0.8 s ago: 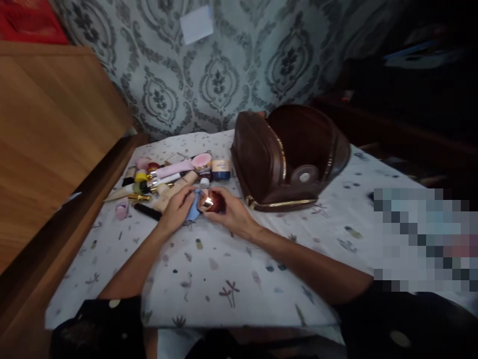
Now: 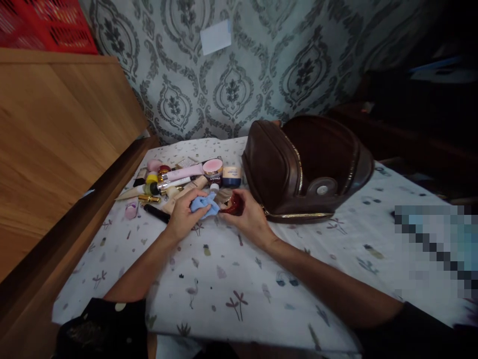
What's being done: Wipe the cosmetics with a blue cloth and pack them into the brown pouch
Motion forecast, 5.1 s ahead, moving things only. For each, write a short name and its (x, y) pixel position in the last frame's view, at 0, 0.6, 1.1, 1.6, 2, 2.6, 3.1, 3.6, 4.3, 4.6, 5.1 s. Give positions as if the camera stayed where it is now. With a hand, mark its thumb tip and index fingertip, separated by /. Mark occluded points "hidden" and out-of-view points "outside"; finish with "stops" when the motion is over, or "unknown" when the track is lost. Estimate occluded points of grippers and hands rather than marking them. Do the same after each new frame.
blue cloth: (205, 205) (205, 210) (208, 213) (206, 208) (206, 207) (209, 208) (214, 215) (205, 212) (205, 216) (217, 223) (213, 216)
red jar with rose-gold lid: (230, 202) (222, 217) (226, 209) (227, 208) (223, 214) (224, 217) (230, 216) (227, 215) (227, 215) (233, 217) (230, 213)
left hand: (210, 205)/(207, 199) (210, 201)/(213, 199) (210, 196)/(216, 200) (219, 209)/(215, 198) (216, 206)/(209, 199) (213, 202)/(215, 204) (212, 224)/(222, 206) (208, 213)/(215, 203) (207, 223)/(214, 212) (215, 232)/(228, 216) (211, 225)/(221, 208)
right hand: (219, 213)/(229, 192) (218, 225)/(210, 205) (215, 221)/(220, 198) (215, 220)/(218, 202) (217, 215)/(217, 198) (215, 225)/(215, 207) (219, 228)/(221, 198) (223, 225)/(221, 202) (224, 226)/(219, 201) (226, 214)/(226, 207) (225, 220)/(223, 200)

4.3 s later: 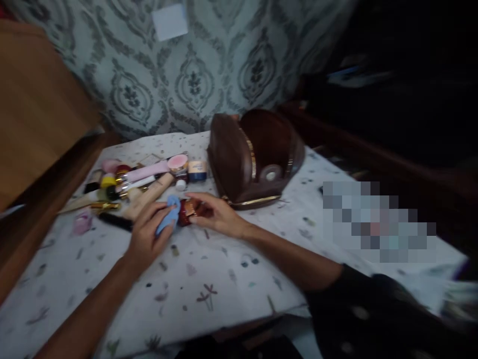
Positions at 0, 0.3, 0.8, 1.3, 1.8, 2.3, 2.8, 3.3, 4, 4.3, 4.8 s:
blue cloth: (169, 214) (181, 220) (177, 213) (175, 211) (183, 214) (174, 208) (170, 207) (177, 209) (165, 214) (164, 208) (187, 215)
red jar with rose-gold lid: (191, 210) (198, 211) (195, 207) (194, 208) (197, 208) (194, 209) (192, 197) (196, 195) (191, 213) (186, 216) (192, 199)
left hand: (171, 221)/(178, 209) (181, 229)/(190, 211) (176, 222)/(184, 204) (177, 225)/(184, 204) (181, 234)/(190, 217) (178, 229)/(178, 200) (178, 224)/(173, 196) (176, 228)/(189, 211) (160, 220)/(167, 213) (162, 220)/(167, 211) (180, 235)/(190, 233)
right hand: (189, 222)/(183, 197) (189, 209)/(191, 202) (190, 215)/(187, 196) (190, 204)/(192, 200) (194, 195)/(191, 206) (194, 195)/(196, 214) (197, 191)/(189, 194) (204, 187)/(197, 199) (194, 197)/(189, 214) (190, 202)/(186, 214) (197, 196)/(192, 204)

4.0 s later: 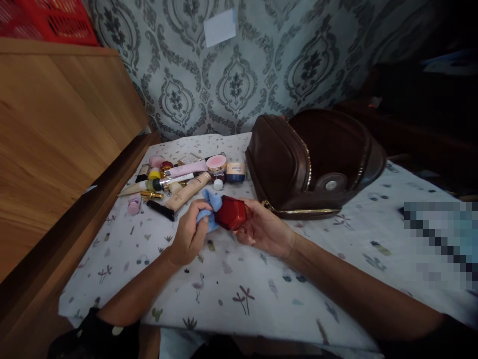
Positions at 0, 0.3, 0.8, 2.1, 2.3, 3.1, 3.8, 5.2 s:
blue cloth: (209, 210) (209, 205) (230, 215) (214, 204) (237, 192) hidden hidden hidden
red jar with rose-gold lid: (232, 213) (227, 216) (233, 200) (224, 229) (250, 225) (454, 136) (277, 147) (271, 145)
left hand: (204, 215)/(211, 210) (205, 215)/(211, 207) (222, 233)/(232, 233) (228, 186)/(218, 199) (257, 183)/(245, 183) (275, 154)/(286, 153) (268, 159)/(282, 158) (266, 162)/(286, 156)
right hand: (236, 198)/(231, 214) (232, 203)/(227, 214) (238, 198)/(233, 205) (222, 252)/(219, 210) (246, 249)/(242, 202) (402, 155)/(409, 125) (268, 149)/(274, 145) (265, 146)/(270, 141)

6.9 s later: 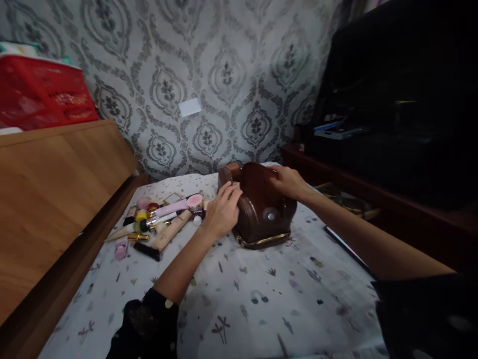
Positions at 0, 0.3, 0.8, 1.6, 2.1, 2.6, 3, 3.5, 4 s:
blue cloth: hidden hidden (191, 234) (195, 221) (194, 220) (191, 222) (198, 238) (189, 231) (168, 231)
flat round pink compact: (194, 201) (194, 201) (194, 201) (197, 200) (198, 202) (199, 216) (206, 225) stops
left hand: (231, 206)/(242, 193) (210, 223)/(213, 206) (185, 231)/(189, 228) (195, 199)/(194, 192) (199, 204)/(195, 195) (196, 220)/(196, 216) (205, 237)/(205, 236) (190, 231)/(195, 223) (157, 219)/(161, 207)
right hand: (270, 178)/(262, 170) (259, 184)/(253, 174) (200, 237)/(192, 233) (208, 230)/(200, 227) (208, 228)/(203, 223) (207, 228)/(204, 220) (213, 219)/(207, 218) (205, 235)/(202, 221) (207, 233)/(203, 222)

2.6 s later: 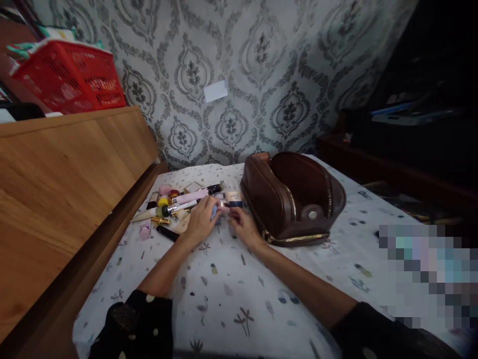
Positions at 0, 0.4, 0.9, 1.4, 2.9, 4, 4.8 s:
blue cloth: (214, 211) (221, 229) (212, 221) (190, 218) hidden hidden (166, 213)
flat round pink compact: (223, 206) (229, 217) stops
left hand: (221, 210)/(220, 206) (229, 228)/(228, 228) (212, 221)/(218, 214) (179, 206)/(183, 195) (178, 199)/(190, 193) (174, 204)/(173, 194) (165, 191)/(164, 189)
right hand: (230, 220)/(226, 211) (237, 211)/(230, 209) (227, 226)/(224, 212) stops

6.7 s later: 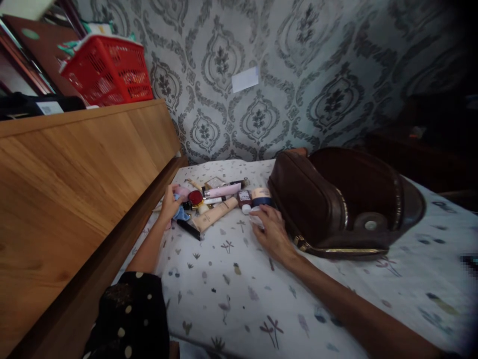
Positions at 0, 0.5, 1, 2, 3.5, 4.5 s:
blue cloth: (181, 213) (182, 223) (192, 225) (211, 242) (237, 243) (230, 242)
small rounded pink container: (182, 193) (190, 214) (199, 222) (225, 236) (246, 247) (244, 241)
black cosmetic tube: (189, 228) (189, 228) (197, 239) (177, 238) stops
left hand: (183, 196)/(180, 187) (183, 208)/(184, 205) (202, 225)/(198, 224) (221, 248)/(219, 232) (242, 237)/(243, 230) (227, 244)/(235, 243)
right hand: (255, 223)/(248, 215) (254, 224)/(248, 215) (254, 224)/(248, 215) (232, 251)/(226, 230) (237, 257)/(238, 218) (239, 252)/(241, 235)

